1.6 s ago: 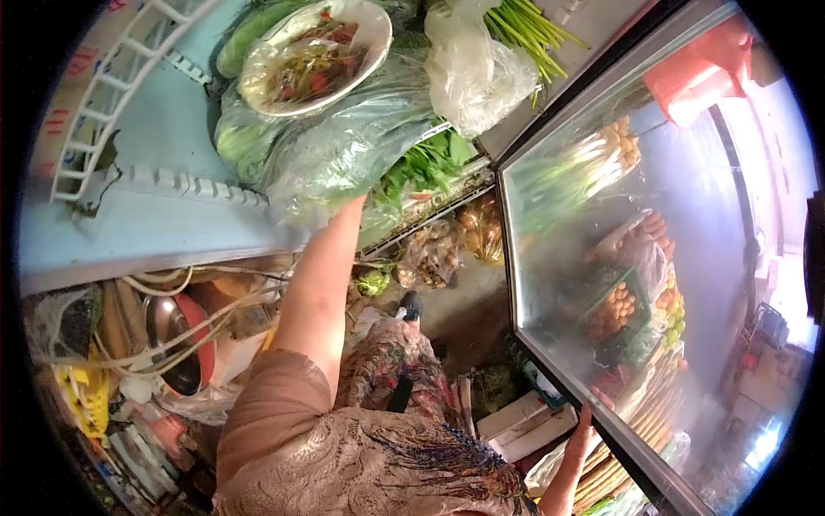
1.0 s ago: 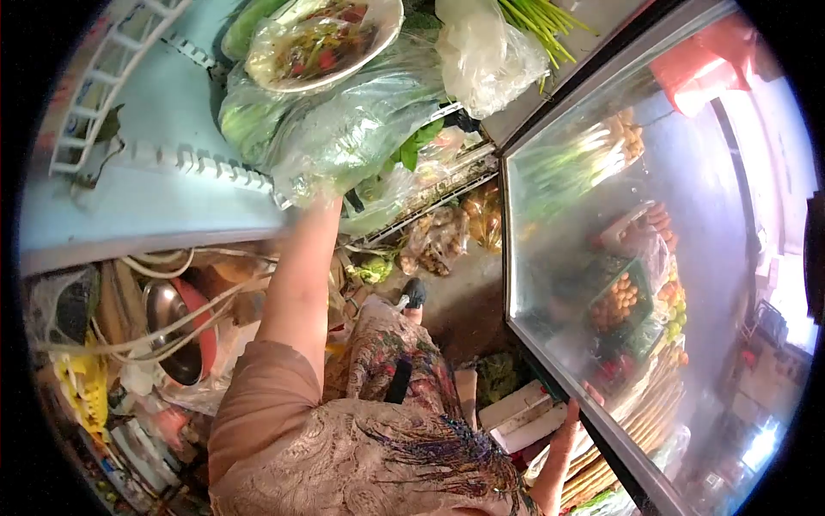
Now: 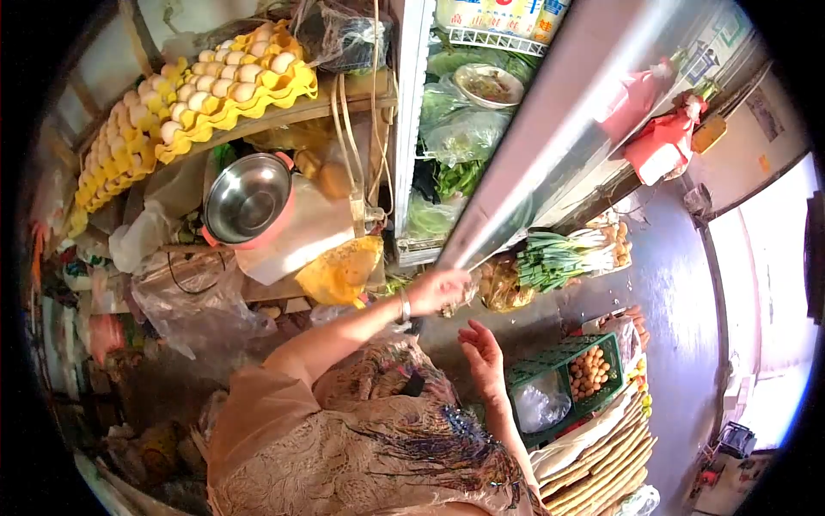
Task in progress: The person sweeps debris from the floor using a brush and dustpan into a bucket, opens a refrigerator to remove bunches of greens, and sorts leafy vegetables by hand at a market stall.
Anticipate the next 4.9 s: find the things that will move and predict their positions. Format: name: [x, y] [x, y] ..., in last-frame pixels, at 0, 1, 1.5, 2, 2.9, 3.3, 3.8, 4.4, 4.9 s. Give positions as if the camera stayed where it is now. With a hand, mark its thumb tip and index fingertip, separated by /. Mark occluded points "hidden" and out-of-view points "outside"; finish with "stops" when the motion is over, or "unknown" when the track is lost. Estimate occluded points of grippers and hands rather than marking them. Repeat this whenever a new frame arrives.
glass refrigerator door: [561, 142] [489, 159] [501, 160] [493, 153] [507, 152] [522, 152] [534, 166] [554, 184] [554, 184]
left hand: [461, 296]/[469, 282] [406, 171]/[400, 173] [423, 173]/[408, 162] [408, 172]/[393, 166] [412, 164]/[398, 149] [407, 165]/[399, 150] [404, 162]/[394, 152] [423, 333]/[430, 314] [445, 335]/[440, 331]
right hand: [466, 347]/[470, 324] [465, 435]/[468, 428] [462, 440]/[466, 432] [464, 431]/[466, 423] [469, 437]/[470, 429] [463, 435]/[463, 430] [453, 441]/[453, 435] [444, 443]/[445, 437] [437, 433]/[437, 430]

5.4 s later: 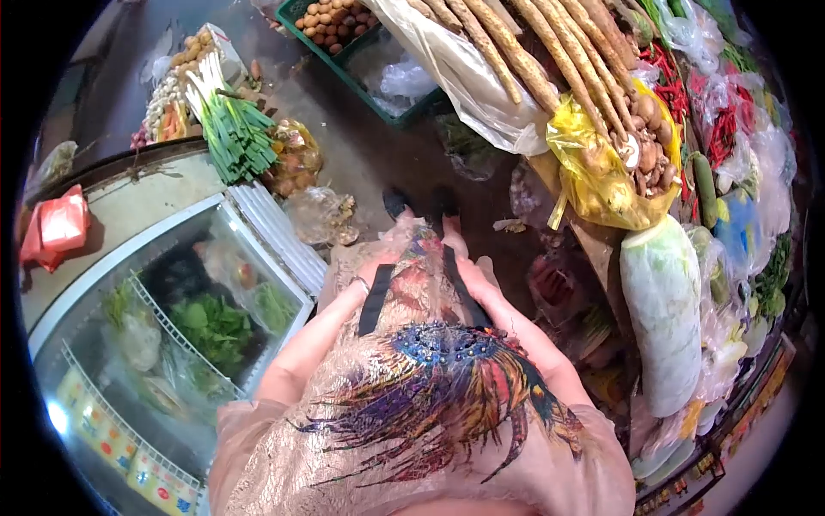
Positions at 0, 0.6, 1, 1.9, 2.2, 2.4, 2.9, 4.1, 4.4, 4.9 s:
clear plastic bag of greens: [470, 146] [470, 146] [470, 146] [412, 162] [393, 184] [539, 485] [746, 260] [714, 165] [724, 163] [759, 217]
head of romaine lettuce: hidden hidden hidden hidden hidden hidden [723, 186] [676, 111] [687, 122] [718, 124]
left hand: [396, 268]/[401, 250] [412, 270]/[401, 250] [404, 267]/[395, 250] [388, 281]/[381, 260] [343, 267]/[344, 251] [311, 251]/[314, 218] [555, 187]/[549, 113] [614, 103]/[647, 53] [635, 148]/[676, 99] [657, 114]/[675, 81]
right hand: [453, 270]/[451, 261] [471, 175]/[486, 177] [483, 160]/[481, 161] [429, 197]/[426, 204] [374, 234]/[377, 251] [500, 444]/[507, 464] [680, 362]/[674, 360] [713, 138]/[713, 102] [723, 92]/[724, 68] [749, 163]/[766, 136]

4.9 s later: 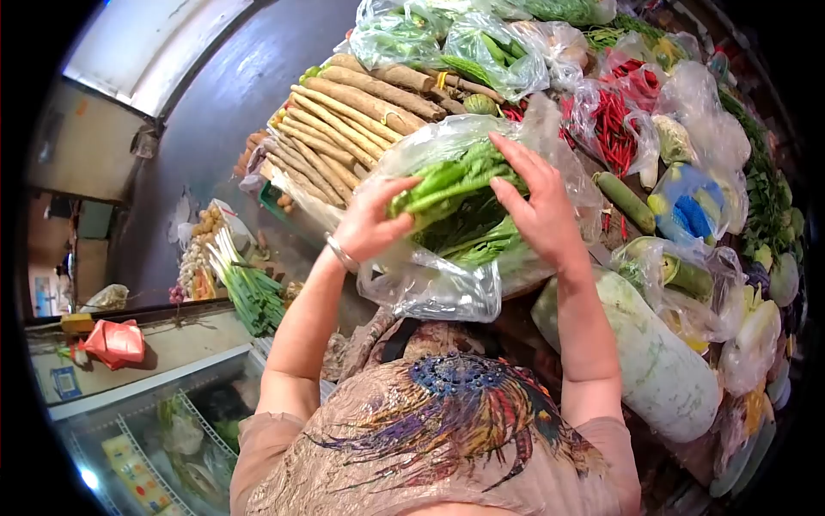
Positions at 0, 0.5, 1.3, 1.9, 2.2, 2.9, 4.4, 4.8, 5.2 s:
head of romaine lettuce: [454, 181] [449, 163] [483, 210] [475, 209] [477, 214] [472, 215] [485, 213] [488, 208] [489, 203]
left hand: [406, 217]/[416, 178] [362, 160]/[373, 143] [423, 234]/[425, 227] [419, 219]/[419, 217] [423, 218]/[422, 210] [443, 266]/[435, 227] [450, 262]/[446, 232] [458, 244]/[445, 222] [411, 147]/[407, 136]
right hand: [504, 178]/[499, 137] [491, 279]/[482, 260] [468, 267]/[471, 230] [457, 242]/[460, 221] [462, 239]/[462, 225] [458, 242]/[461, 231] [469, 269]/[479, 255] [447, 296]/[457, 280] [505, 267]/[511, 254]

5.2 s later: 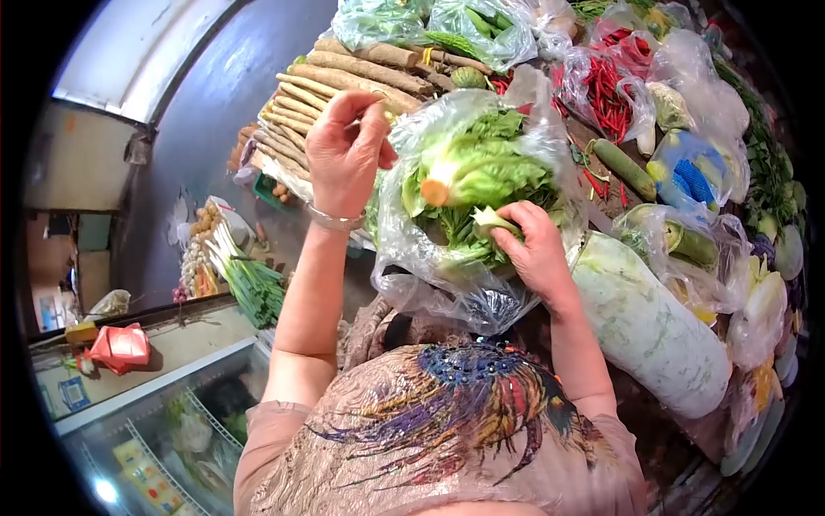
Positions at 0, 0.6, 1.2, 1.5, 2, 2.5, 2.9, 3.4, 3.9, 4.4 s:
head of romaine lettuce: [477, 168] [486, 154] [431, 120] [421, 148] [443, 148] [429, 150] [435, 155] [434, 160] [428, 158] [365, 135]
left hand: [388, 112]/[384, 102] [440, 186]/[443, 143] [271, 163]/[287, 135] [317, 183]/[328, 170] [383, 220]/[372, 174] [374, 207]/[358, 178] [381, 230]/[368, 194] [375, 222]/[365, 194] [406, 225]/[389, 203] [257, 205]/[266, 183]
right hand: [499, 233]/[504, 220] [521, 227]/[526, 214] [551, 157]/[554, 150] [547, 158]/[543, 142] [447, 190]/[435, 160] [439, 238]/[435, 217] [426, 224]/[418, 192] [417, 243]/[419, 220] [404, 297]/[407, 277] [473, 224]/[459, 199]

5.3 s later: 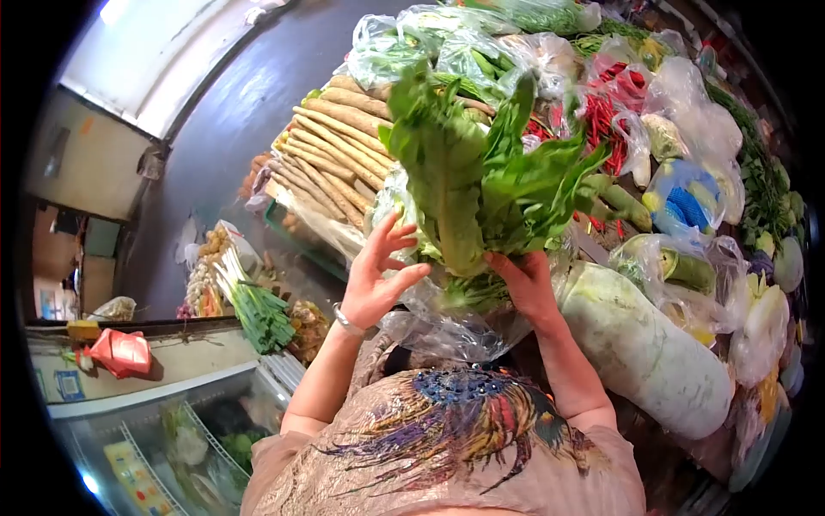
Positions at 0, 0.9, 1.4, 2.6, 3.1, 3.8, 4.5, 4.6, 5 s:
head of romaine lettuce: [483, 181] [485, 195] [558, 178] [558, 180] [537, 188] [532, 170] [375, 200] [374, 202] [366, 193]
left hand: [422, 270]/[399, 213] [416, 253]/[414, 217] [446, 273]/[458, 249] [492, 250]/[498, 234] [472, 246]/[477, 238] [453, 249]/[430, 201] [429, 281]/[438, 233] [422, 280]/[439, 241] [414, 258]/[430, 229]
right hand: [489, 255]/[490, 234] [512, 261]/[515, 236] [558, 234]/[562, 213] [556, 237]/[544, 219] [536, 239]/[526, 222] [532, 236]/[544, 212] [471, 250]/[476, 222] [466, 257]/[471, 229] [449, 251]/[453, 243]

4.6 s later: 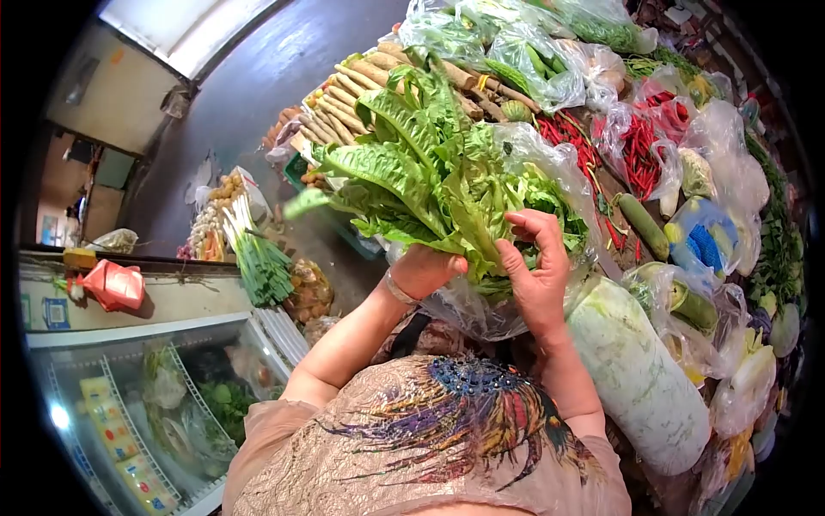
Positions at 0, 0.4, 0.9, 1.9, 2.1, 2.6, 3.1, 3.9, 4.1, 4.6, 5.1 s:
head of romaine lettuce: [419, 170] [411, 159] [382, 151] [364, 133] [364, 128] [436, 127] [401, 132] [382, 149] [394, 170] [380, 200] [384, 232]
left hand: [454, 259]/[476, 223] [449, 235]/[468, 209] [378, 223]/[417, 215] [382, 213]/[405, 206] [393, 227]/[417, 194] [393, 208]/[406, 172] [405, 236]/[424, 208] [354, 248]/[369, 219] [351, 261]/[363, 232] [338, 292]/[351, 265] [349, 323]/[355, 286]
right hand: [502, 244]/[513, 218] [486, 235]/[492, 228] [516, 225]/[514, 215] [471, 239]/[488, 220] [398, 244]/[416, 220] [439, 236]/[460, 213] [438, 243]/[449, 233] [473, 239]/[520, 212] [419, 232]/[486, 187] [457, 226]/[480, 226] [548, 204]/[531, 196]

